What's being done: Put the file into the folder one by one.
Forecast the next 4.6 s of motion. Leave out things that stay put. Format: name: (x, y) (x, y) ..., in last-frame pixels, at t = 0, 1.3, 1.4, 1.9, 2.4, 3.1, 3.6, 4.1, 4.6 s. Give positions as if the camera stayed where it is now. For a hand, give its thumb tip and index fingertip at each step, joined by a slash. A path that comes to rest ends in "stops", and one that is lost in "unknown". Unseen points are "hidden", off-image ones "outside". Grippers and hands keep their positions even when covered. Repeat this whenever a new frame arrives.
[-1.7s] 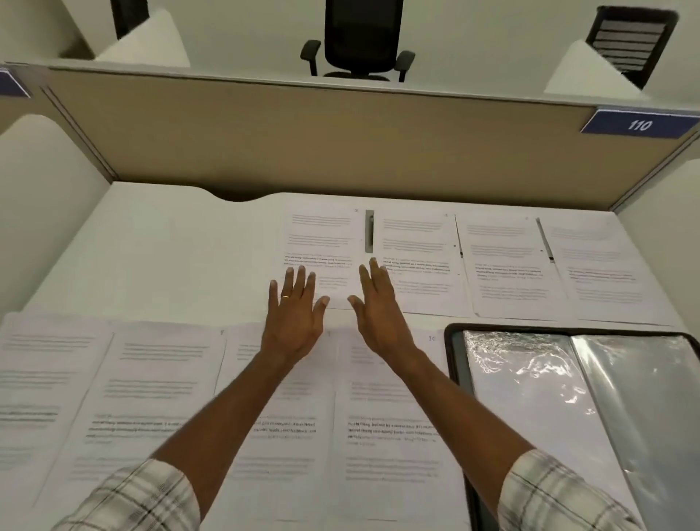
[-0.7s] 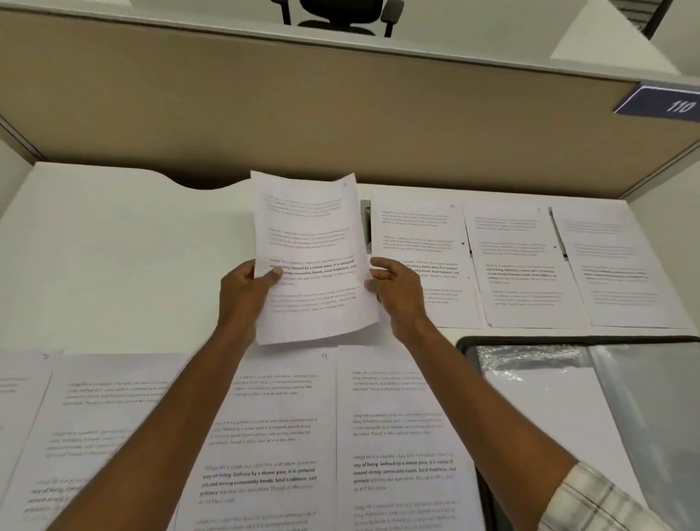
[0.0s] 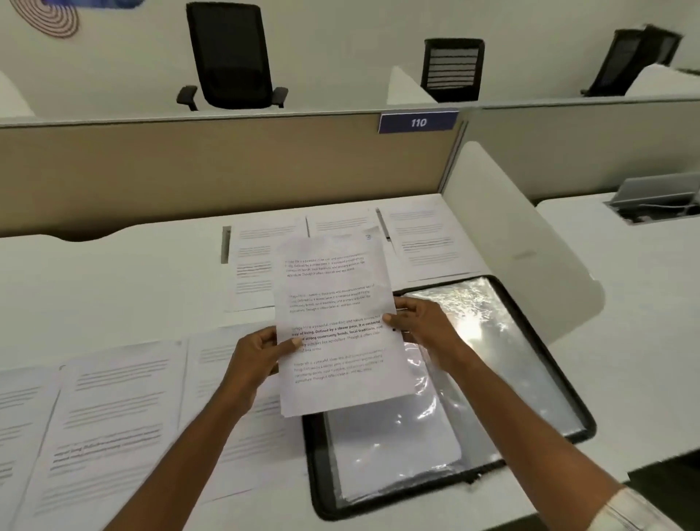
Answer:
printed paper sheet: (339, 323) (446, 253) (445, 239) (447, 211) (441, 205) (443, 229) (449, 244) (445, 244) (447, 235)
clear plastic folder sleeve: (503, 367) (503, 367) (503, 367) (503, 367) (487, 369) (489, 368) (493, 365) stops
left hand: (302, 341)/(298, 329) (401, 322)/(405, 313) (425, 325)/(425, 318) (456, 323)/(440, 296) (459, 303)/(448, 296) (450, 293)/(440, 291) (450, 299)/(434, 291) (440, 303)/(427, 291) (434, 298)/(427, 292)
right hand: (383, 321)/(384, 309) (491, 265)/(487, 262) (487, 256)/(483, 251) (476, 242)/(476, 239) (469, 233)/(470, 230) (479, 240)/(479, 237) (484, 235)/(480, 232) stops

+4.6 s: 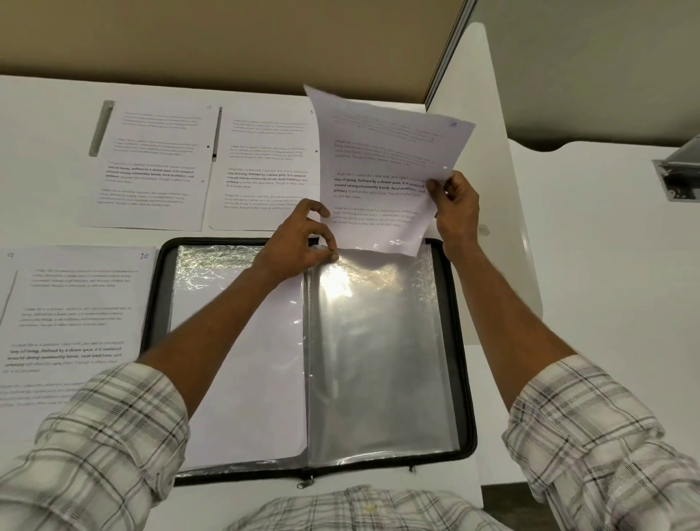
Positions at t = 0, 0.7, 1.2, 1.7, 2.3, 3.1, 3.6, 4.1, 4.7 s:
printed paper sheet: (383, 175) (385, 164) (381, 168) (369, 186) (360, 204) (366, 250) (369, 256) (366, 259) (373, 302)
left hand: (339, 260)/(332, 250) (339, 260)/(335, 242) (335, 256)/(332, 246) (340, 248)/(327, 239) (366, 302)/(359, 274) (375, 320)/(364, 283) (377, 329)/(367, 292) (392, 330)/(372, 286) (389, 349)/(367, 302)
right hand: (431, 184)/(429, 180) (427, 187)/(426, 184) (427, 186)/(425, 182) (415, 194)/(413, 188) (388, 217)/(393, 198) (386, 232)/(388, 219) (372, 186)/(369, 176) (338, 192)/(335, 187) (347, 233)/(346, 233)

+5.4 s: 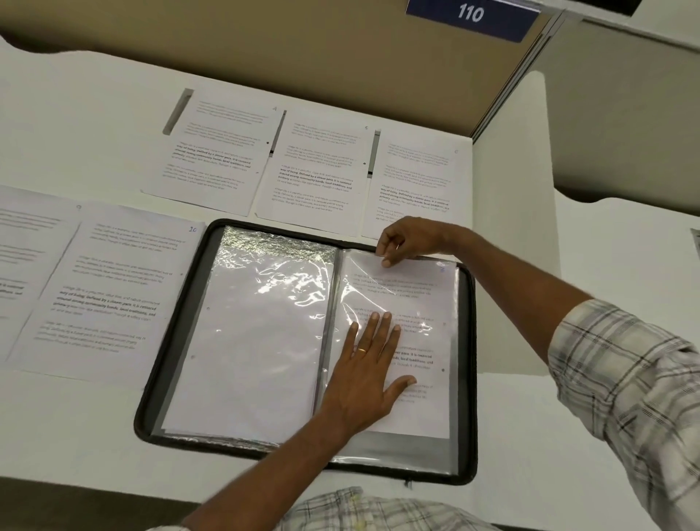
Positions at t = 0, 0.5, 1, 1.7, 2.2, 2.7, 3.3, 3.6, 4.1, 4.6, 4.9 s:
printed paper sheet: (394, 342) (392, 347) (394, 361) (398, 360) (290, 331) (267, 340) stops
clear plastic folder sleeve: (392, 357) (392, 357) (392, 357) (398, 358) (290, 329) (271, 328) stops
left hand: (410, 374)/(393, 323) (402, 383)/(385, 331) (394, 385)/(382, 341) (389, 375)/(382, 337) (276, 312)/(258, 244) (231, 370)/(231, 335) (232, 385)/(229, 346) (181, 312)/(184, 272) (137, 182)/(143, 149) (187, 177)/(163, 141) (172, 142)/(162, 134)
right hand: (383, 267)/(381, 258) (386, 274)/(381, 254) (391, 273)/(386, 258) (404, 271)/(401, 245) (310, 219)/(319, 209) (246, 399)/(264, 352) (250, 388)/(264, 349) (203, 327)/(226, 286) (206, 189)/(233, 175) (233, 189)/(256, 175) (244, 180)/(257, 165)

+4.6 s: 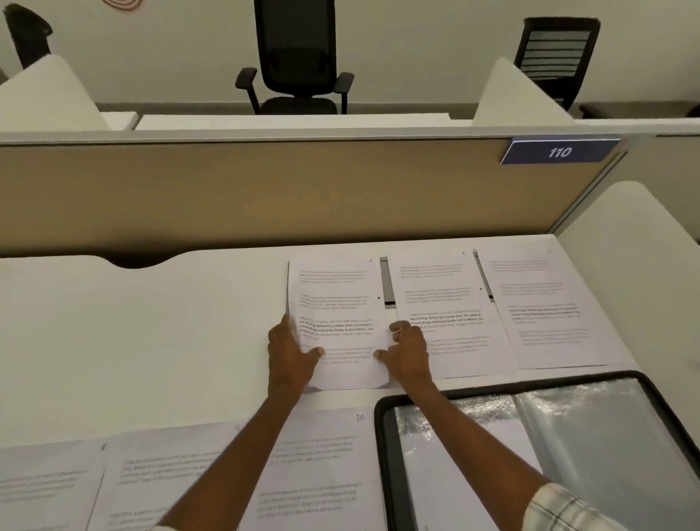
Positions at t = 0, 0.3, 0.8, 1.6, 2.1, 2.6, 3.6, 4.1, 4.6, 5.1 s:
printed paper sheet: (339, 322) (341, 322) (414, 370) (644, 485) (623, 449) (600, 314) (566, 276) (560, 303) (572, 318) (577, 319)
clear plastic folder sleeve: (612, 451) (612, 451) (612, 451) (612, 451) (612, 451) (612, 451) (631, 522) (643, 525) (636, 524) (641, 527)
left hand: (323, 354)/(287, 322) (313, 328)/(292, 318) (364, 401)/(357, 386) outside/(585, 513) (574, 491)/(560, 468) (619, 484)/(602, 455) (607, 456)/(599, 443) (590, 412)/(585, 378) (580, 417)/(544, 399) (568, 415)/(548, 399)
right hand: (376, 355)/(391, 332) (390, 345)/(396, 326) (477, 413)/(473, 389) outside/(697, 473) (698, 465)/(673, 438) (662, 356)/(646, 342) (604, 322)/(597, 313) (608, 335)/(599, 323) (616, 334)/(607, 323) (622, 331)/(611, 321)

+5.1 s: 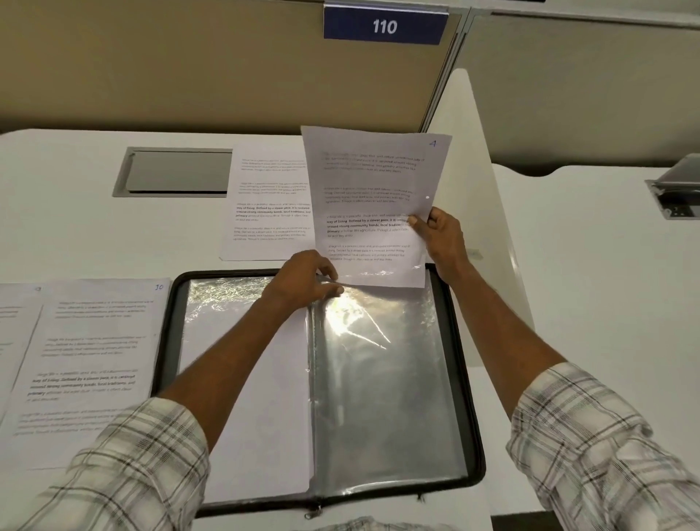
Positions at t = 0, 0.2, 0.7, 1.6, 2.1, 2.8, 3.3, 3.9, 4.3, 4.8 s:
printed paper sheet: (372, 207) (372, 212) (375, 213) (365, 239) (371, 262) (372, 282) (374, 288) (375, 337) (376, 341) (376, 357)
left hand: (343, 291)/(333, 279) (341, 290)/(332, 278) (329, 290)/(320, 274) (367, 344)/(354, 311) (380, 360)/(366, 323) (384, 368)/(370, 329) (387, 368)/(371, 329) (390, 387)/(370, 342) (391, 393)/(372, 349) (393, 395)/(372, 351)
right hand: (408, 220)/(410, 212) (410, 217)/(410, 210) (409, 219)/(409, 210) (389, 249)/(392, 236) (389, 250)/(391, 243) (377, 217)/(385, 204) (354, 224)/(350, 219) (357, 269)/(352, 270) (352, 282)/(353, 267) (350, 280)/(355, 278)

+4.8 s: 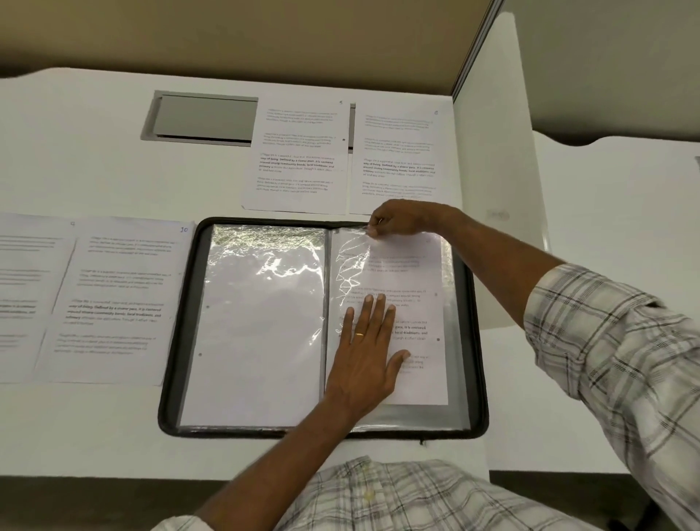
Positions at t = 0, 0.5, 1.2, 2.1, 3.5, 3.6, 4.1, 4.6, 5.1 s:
printed paper sheet: (388, 317) (389, 334) (393, 329) (274, 329) stops
printed paper sheet: (297, 154) (297, 154) (297, 154) (297, 154) (292, 152) (292, 154) (297, 130) (306, 139) (360, 179)
clear plastic folder sleeve: (394, 328) (394, 328) (393, 327) (273, 318) stops
left hand: (403, 348)/(387, 305) (405, 354)/(388, 311) (406, 346)/(386, 307) (220, 348)/(199, 305) (273, 164)/(245, 150) (268, 153)/(249, 149) (253, 142)/(256, 136) (250, 165)/(251, 152) (304, 215)/(301, 197)
right hand: (370, 235)/(374, 235) (370, 244)/(376, 238) (402, 246)/(399, 226) (252, 364)/(261, 316) (321, 203)/(325, 191) (320, 202)/(324, 190) (335, 153)/(352, 141) (363, 155)/(367, 147) (415, 191)/(416, 179)

